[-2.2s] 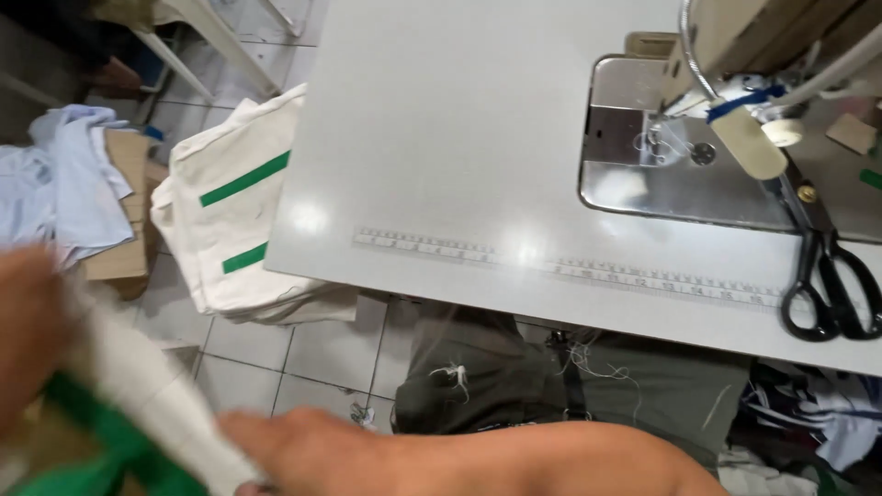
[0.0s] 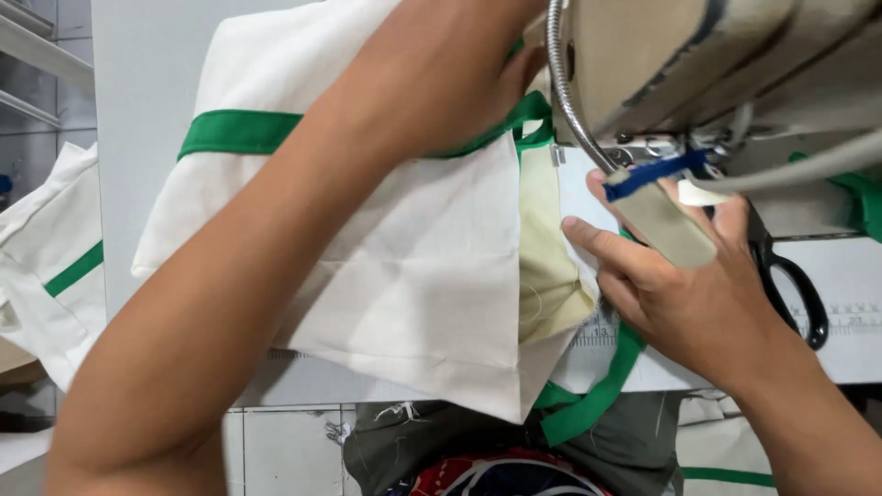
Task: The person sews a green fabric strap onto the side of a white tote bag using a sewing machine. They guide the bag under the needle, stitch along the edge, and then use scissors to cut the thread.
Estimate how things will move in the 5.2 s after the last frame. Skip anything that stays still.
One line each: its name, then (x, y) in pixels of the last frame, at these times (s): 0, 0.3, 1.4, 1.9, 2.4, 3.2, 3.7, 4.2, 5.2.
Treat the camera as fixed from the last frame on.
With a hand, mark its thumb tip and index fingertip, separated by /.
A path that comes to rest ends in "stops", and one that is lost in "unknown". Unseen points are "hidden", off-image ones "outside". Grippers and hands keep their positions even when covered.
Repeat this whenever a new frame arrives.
white tote bag with green handles: (386, 227) (367, 184) (363, 192) (353, 224) (389, 252) (404, 253) (433, 276) (443, 318) (413, 269)
black tailor's scissors: (774, 276) (774, 276) (774, 276) (774, 276) (774, 276) (767, 233) (739, 282) (721, 429) (833, 277)
right hand: (616, 249)/(571, 228) (615, 269)/(575, 245) (600, 142)/(609, 120) (538, 408)/(527, 403) (579, 458)/(567, 433) (703, 172)/(727, 157) (678, 286)/(713, 279) (661, 450)/(667, 432) (619, 340)/(640, 354)

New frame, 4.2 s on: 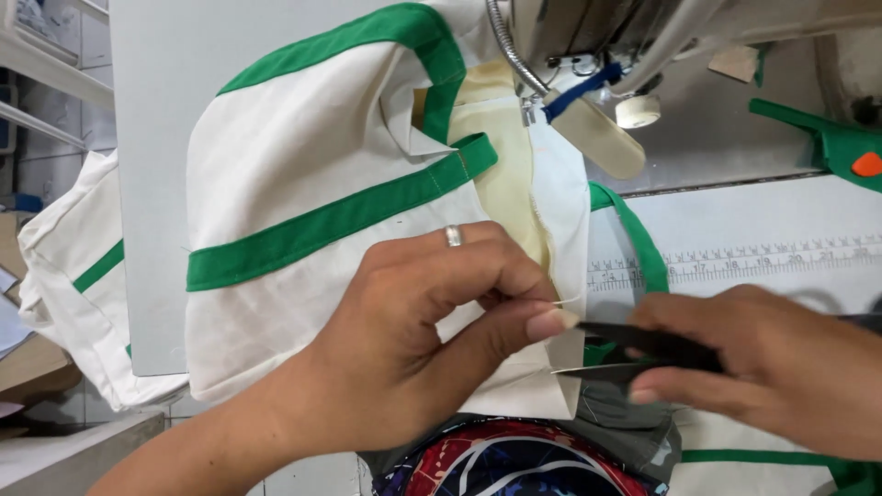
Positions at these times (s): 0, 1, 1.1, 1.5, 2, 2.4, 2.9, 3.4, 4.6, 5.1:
white tote bag with green handles: (386, 214) (379, 205) (378, 202) (372, 204) (368, 214) (367, 214) (358, 218) (368, 215) (378, 206) (369, 213)
black tailor's scissors: (682, 354) (793, 214) stops
left hand: (561, 311)/(537, 325) (478, 366)/(501, 366) (511, 239)/(522, 251) (504, 180)/(501, 203) (510, 164)/(515, 179) (526, 160)/(520, 195) (548, 217)/(514, 248) (540, 245)/(540, 213) (557, 251)/(538, 227) (549, 261)/(534, 222)
right hand: (627, 377)/(635, 365) (584, 281)/(609, 297) (530, 297)/(568, 309) (553, 293)/(569, 316) (580, 307)/(603, 260) (552, 279)/(578, 270) (575, 281)/(582, 283) (554, 306)/(543, 279) (557, 174)/(565, 173) (539, 178)/(535, 153)

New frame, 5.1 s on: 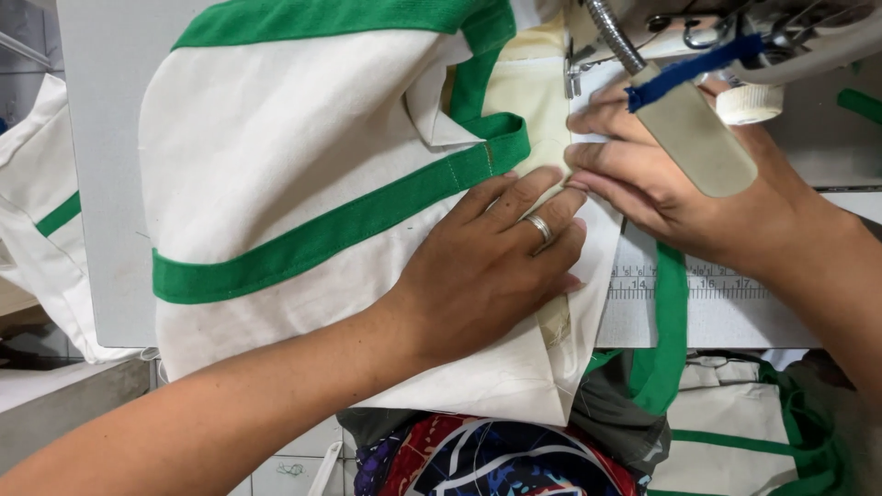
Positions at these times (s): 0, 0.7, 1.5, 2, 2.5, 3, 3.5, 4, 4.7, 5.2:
white tote bag with green handles: (372, 207) (369, 198) (373, 199) (359, 204) (365, 200) (351, 195) (352, 190) (361, 180) (346, 211) (350, 238)
left hand: (579, 271)/(571, 227) (581, 294)/(581, 185) (581, 285)/(578, 201) (573, 288)/(570, 208) (569, 294)/(567, 216) (559, 278)/(569, 178) (563, 270)/(557, 177) (577, 234)/(575, 176) (598, 212)/(553, 232) (518, 230)/(564, 225)
right hand: (581, 172)/(580, 140) (696, 196)/(719, 183) (593, 142)/(599, 141) (587, 150)/(574, 121) (599, 217)/(591, 143) (587, 259)/(592, 160) (713, 235)/(693, 160) unknown

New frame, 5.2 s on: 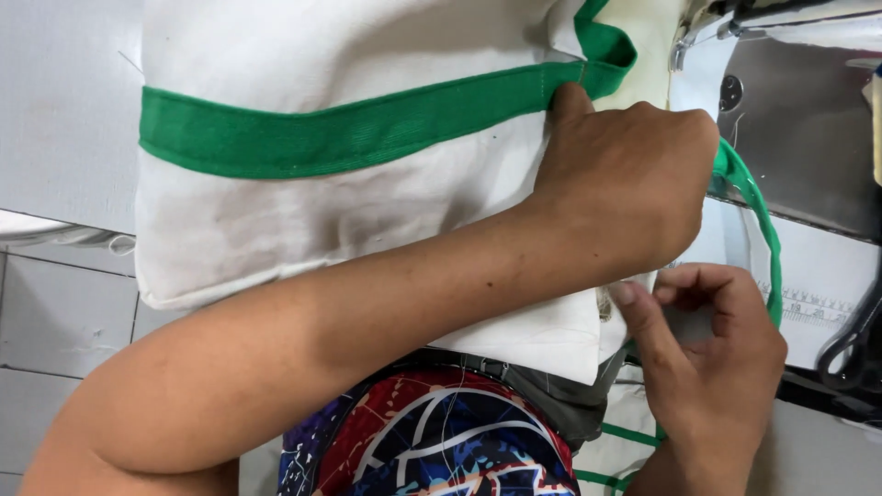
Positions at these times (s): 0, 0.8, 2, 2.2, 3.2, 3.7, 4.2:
white tote bag with green handles: (400, 158) (396, 165) (436, 127) (441, 119) (462, 112) (466, 133) (462, 129)
left hand: (623, 195)/(668, 202) (639, 234)/(673, 235) (656, 240)/(683, 187) (656, 235)/(694, 183) (649, 233)/(664, 187) (657, 234)/(686, 195) (643, 250)/(683, 185)
right hand: (628, 280)/(661, 289) (624, 279)/(697, 269) (667, 330)/(661, 316) (645, 342)/(649, 310) (673, 324)/(624, 312) (653, 343)/(624, 312) outside

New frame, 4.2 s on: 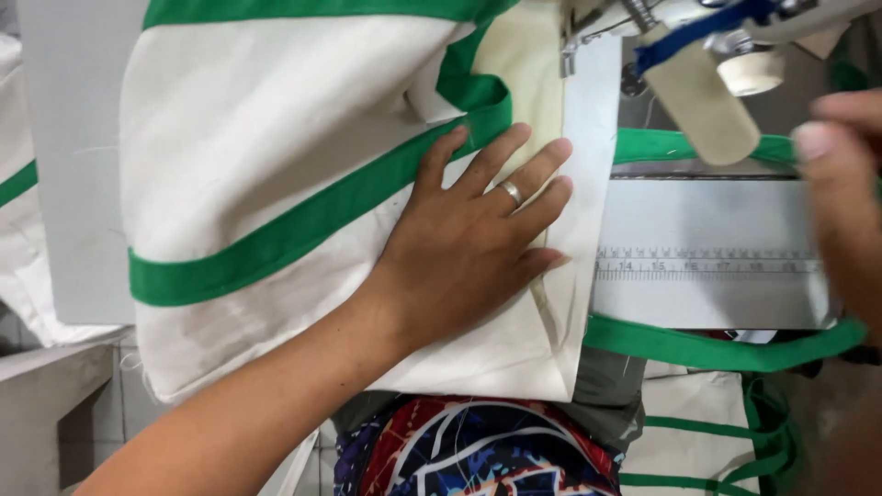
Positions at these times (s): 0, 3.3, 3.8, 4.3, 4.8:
white tote bag with green handles: (351, 193) (379, 176) (372, 190) (362, 203) (362, 203)
green fabric strap: hidden outside outside outside (791, 338)
left hand: (554, 255)/(556, 193) (586, 256)/(590, 192) (631, 266)/(635, 194) outside (764, 325)/(748, 287)
right hand: (811, 132)/(818, 104) outside outside outside (786, 339)/(874, 222)

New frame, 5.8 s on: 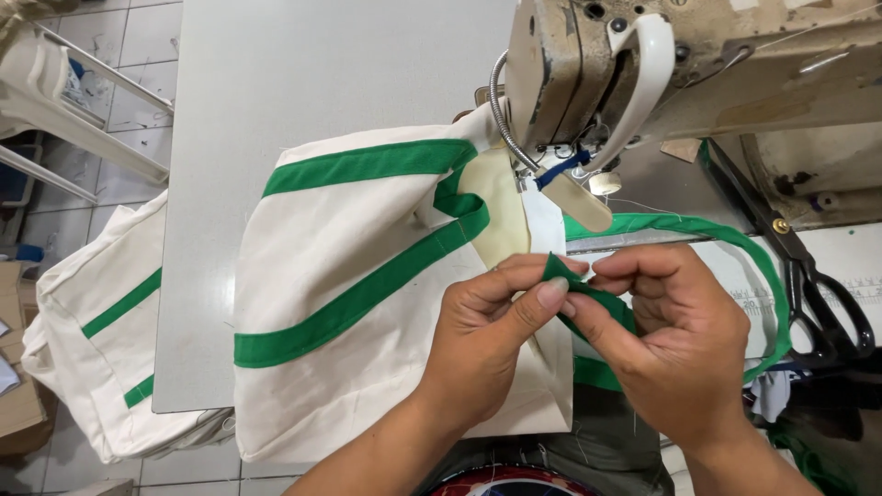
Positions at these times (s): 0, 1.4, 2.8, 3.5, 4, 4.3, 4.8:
white tote bag with green handles: (393, 282) (387, 276) (380, 271) (372, 270) (373, 266) (378, 262) (383, 271)
green fabric strap: (593, 300) (563, 327) (543, 305) (537, 311) (531, 303) (533, 297) (544, 306)
left hand: (558, 293)/(571, 288) (515, 223)/(504, 240) (496, 245)/(491, 253) (477, 244)/(484, 261) (472, 238)/(490, 254) (493, 231)/(504, 242) (510, 224)/(512, 237)
right hand: (565, 303)/(600, 269) (537, 235)/(546, 261) (539, 241)/(549, 246) (531, 263)/(553, 265) (548, 244)/(550, 255) (553, 236)/(551, 247) (555, 244)/(555, 253)

